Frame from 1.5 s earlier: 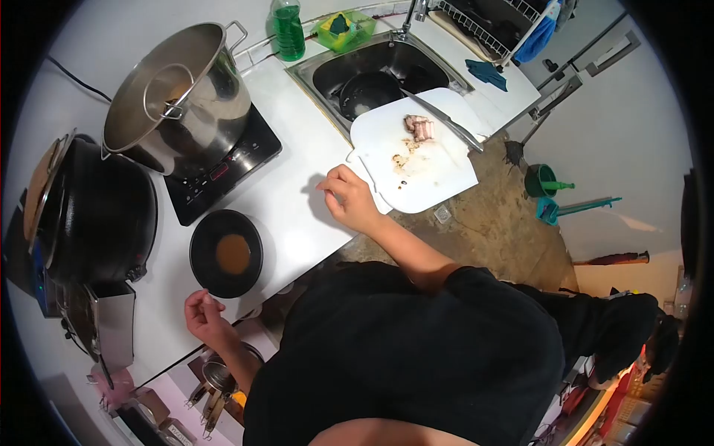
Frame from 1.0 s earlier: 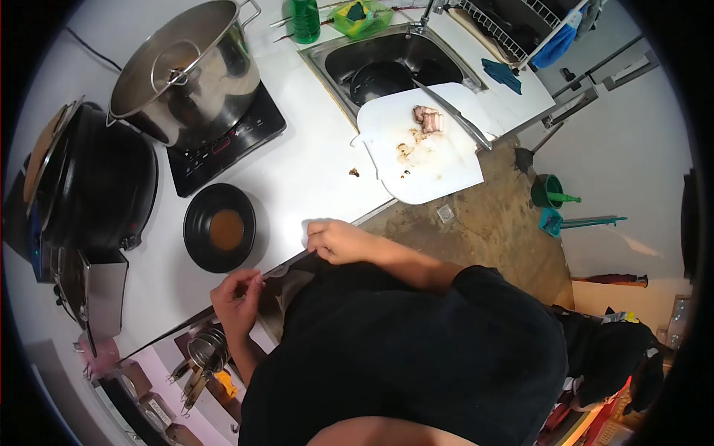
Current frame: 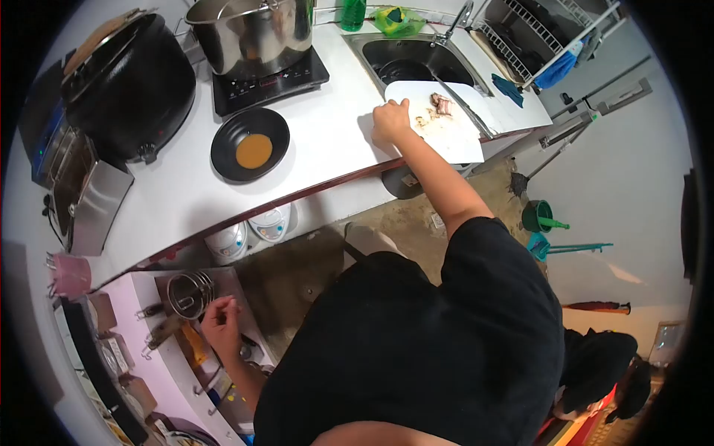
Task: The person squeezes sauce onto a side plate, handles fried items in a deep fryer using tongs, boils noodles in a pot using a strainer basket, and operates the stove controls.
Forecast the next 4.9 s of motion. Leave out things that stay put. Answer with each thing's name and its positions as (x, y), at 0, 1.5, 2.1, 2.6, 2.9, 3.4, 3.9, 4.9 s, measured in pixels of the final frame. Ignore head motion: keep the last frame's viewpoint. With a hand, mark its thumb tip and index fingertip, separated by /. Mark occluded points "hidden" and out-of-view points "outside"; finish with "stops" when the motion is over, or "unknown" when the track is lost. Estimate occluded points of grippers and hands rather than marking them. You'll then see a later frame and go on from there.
teal cleaning cloth: (508, 89) (508, 89) (508, 89) (508, 89) (505, 89) (368, 130) (340, 57) (347, 106)
left hand: (233, 300)/(231, 298) (393, 304)/(393, 305) (392, 278)/(392, 280) (394, 282)/(394, 284) (377, 268)/(376, 271) (378, 262)/(376, 264) (435, 312)/(435, 313) (329, 343)/(333, 344)
right hand: (382, 127)/(385, 121) (441, 55)/(445, 55) (439, 40)/(441, 41) (450, 56)/(452, 53) (499, 82)/(501, 78) (366, 145)/(357, 130) (325, 61)/(324, 55) (340, 119)/(346, 112)

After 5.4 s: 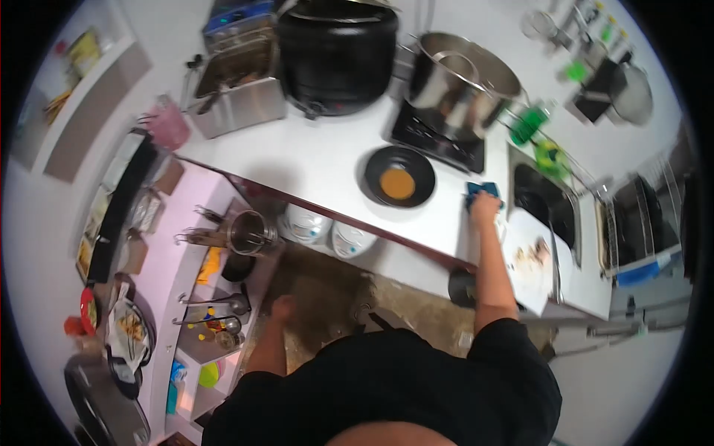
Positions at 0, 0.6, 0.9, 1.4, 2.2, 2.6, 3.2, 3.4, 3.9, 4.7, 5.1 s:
teal cleaning cloth: (482, 195) (492, 180) stops
wire fryer basket with black handle: (236, 74) (236, 74) (224, 68) (216, 64) (217, 39) (233, 45) (266, 28) stops
left hand: (293, 299)/(292, 296) (185, 151)/(206, 154) (217, 103)/(222, 104) (221, 126)/(220, 116) (194, 36)/(198, 37) (183, 34)/(204, 42) (359, 223)/(363, 221) (357, 211)/(354, 213) (356, 221)/(350, 221) (314, 220)/(311, 219) (335, 150)/(337, 147)
right hand: (475, 193)/(478, 196) (484, 134)/(482, 131) (282, 132)/(281, 129) (227, 102)/(213, 91) (258, 77)/(250, 67) (290, 168)/(287, 156) (431, 214)/(426, 207) (452, 210)/(449, 205) (456, 199)/(454, 195) (493, 42)/(498, 41) (493, 11)/(496, 19)

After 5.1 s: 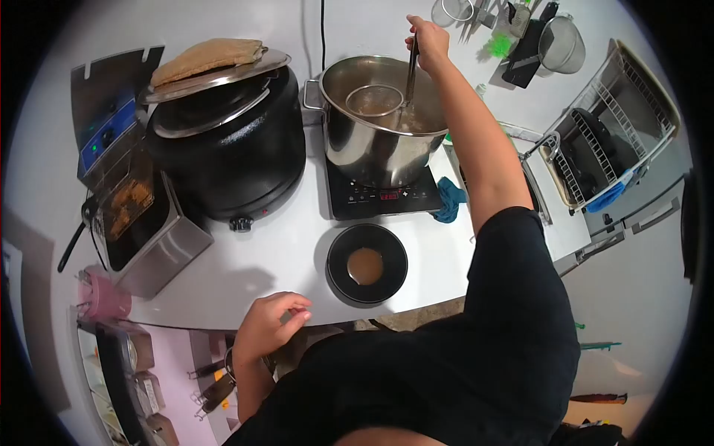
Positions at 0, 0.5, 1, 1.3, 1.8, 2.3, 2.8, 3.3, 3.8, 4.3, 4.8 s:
noodle strainer basket with wooden handle: (375, 103) (373, 96) (388, 108) (391, 114) (387, 107) (369, 112) (423, 96) (425, 60) (420, 71) (422, 85) (418, 87)
left hand: (308, 315)/(306, 306) (342, 224)/(340, 222) (346, 178)/(341, 171) (330, 131)/(327, 126) (226, 31)/(211, 25) (224, 47)/(211, 44) (227, 55)/(220, 38) (226, 55)/(220, 40) (226, 53)/(220, 39) (220, 57)/(219, 41) (220, 56)/(220, 41)
right hand: (408, 17)/(413, 26) (430, 29)/(435, 39) (450, 32)/(454, 44) (453, 33)/(459, 48) (465, 41)/(466, 58) (436, 37)/(436, 52) (534, 120)/(533, 124) (552, 97)/(537, 110) (543, 96)/(531, 107) (564, 162)/(542, 169) (567, 170)/(548, 175)

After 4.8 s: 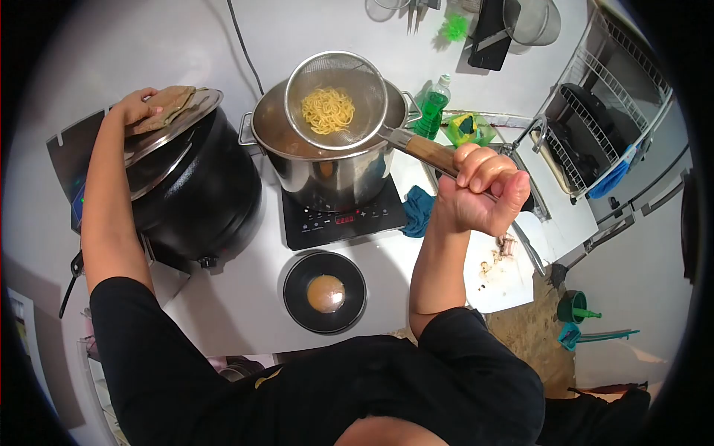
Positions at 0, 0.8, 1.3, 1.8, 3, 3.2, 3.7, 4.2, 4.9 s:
noodle strainer basket with wooden handle: (336, 101) (340, 97) (336, 109) (321, 104) (327, 120) stops
right hand: (523, 178)/(494, 189) (500, 94)/(474, 121) (459, 83)/(440, 110) (402, 74)/(392, 92) (427, 299)/(434, 288) (438, 304)/(441, 296) (428, 324)/(431, 302) (427, 317)/(429, 299) (402, 329)/(434, 297)

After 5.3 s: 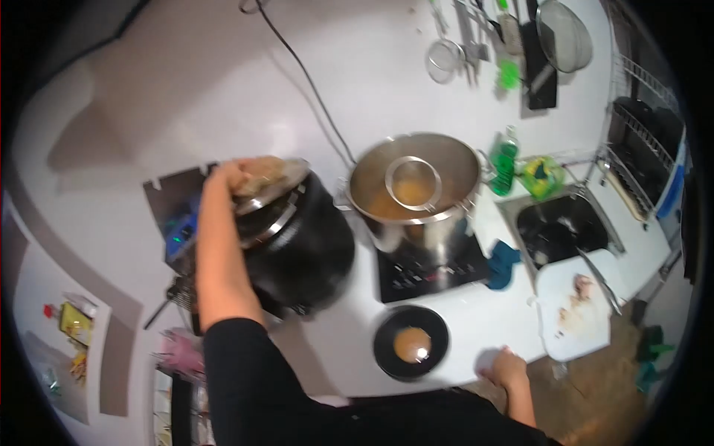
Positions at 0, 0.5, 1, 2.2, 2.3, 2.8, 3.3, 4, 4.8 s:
noodle strainer basket with wooden handle: (413, 183) (413, 183) (421, 189) (408, 183) (416, 180) (408, 194) (411, 180) (414, 177) (429, 146)
right hand: (480, 370)/(500, 360) (460, 225)/(458, 208) (407, 103)/(413, 108) (408, 94)/(415, 110) (412, 97)/(417, 110) (410, 116)/(415, 133) (418, 106)/(424, 124) (493, 181)/(484, 193) (541, 121)/(522, 142)

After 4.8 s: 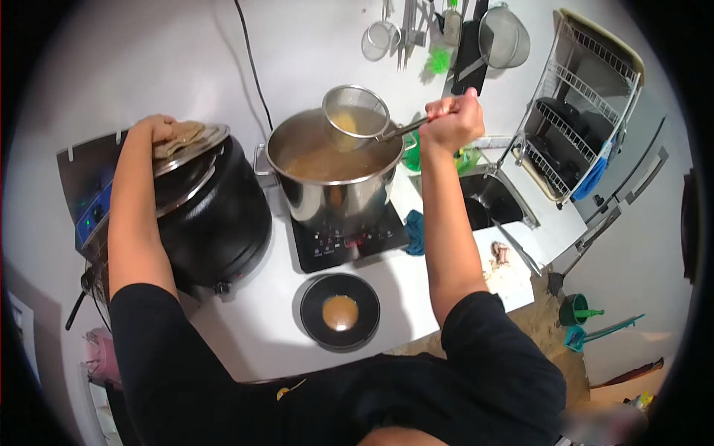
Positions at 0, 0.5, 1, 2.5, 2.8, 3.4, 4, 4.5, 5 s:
noodle strainer basket with wooden handle: (356, 114) (357, 129) (362, 139) (372, 126) (381, 127) (469, 188) (483, 187) (470, 187) (486, 182)
steel stockpot lid: (183, 149) (183, 149) (183, 150) (181, 148) (173, 129) (321, 109) (342, 143) (330, 146) (330, 146)
tan pot holder: (177, 138) (177, 138) (173, 138) (170, 136) (162, 115) (316, 87) (339, 134) (328, 131) (328, 131)
left hand: (174, 136)/(177, 126) (173, 141)/(177, 129) (170, 141)/(177, 128) (162, 135)/(171, 123) (153, 112)/(165, 95) (302, 80)/(322, 62) (334, 129)/(347, 114) (257, 123)/(271, 97) (222, 365)/(219, 365)
right hand: (479, 96)/(458, 110) (456, 109)/(441, 123) (393, 256)/(412, 261) (473, 114)/(454, 141) (481, 104)/(470, 124) (498, 148)/(495, 160) (528, 147)/(525, 161) (518, 135)/(517, 146) (538, 122)/(538, 135)

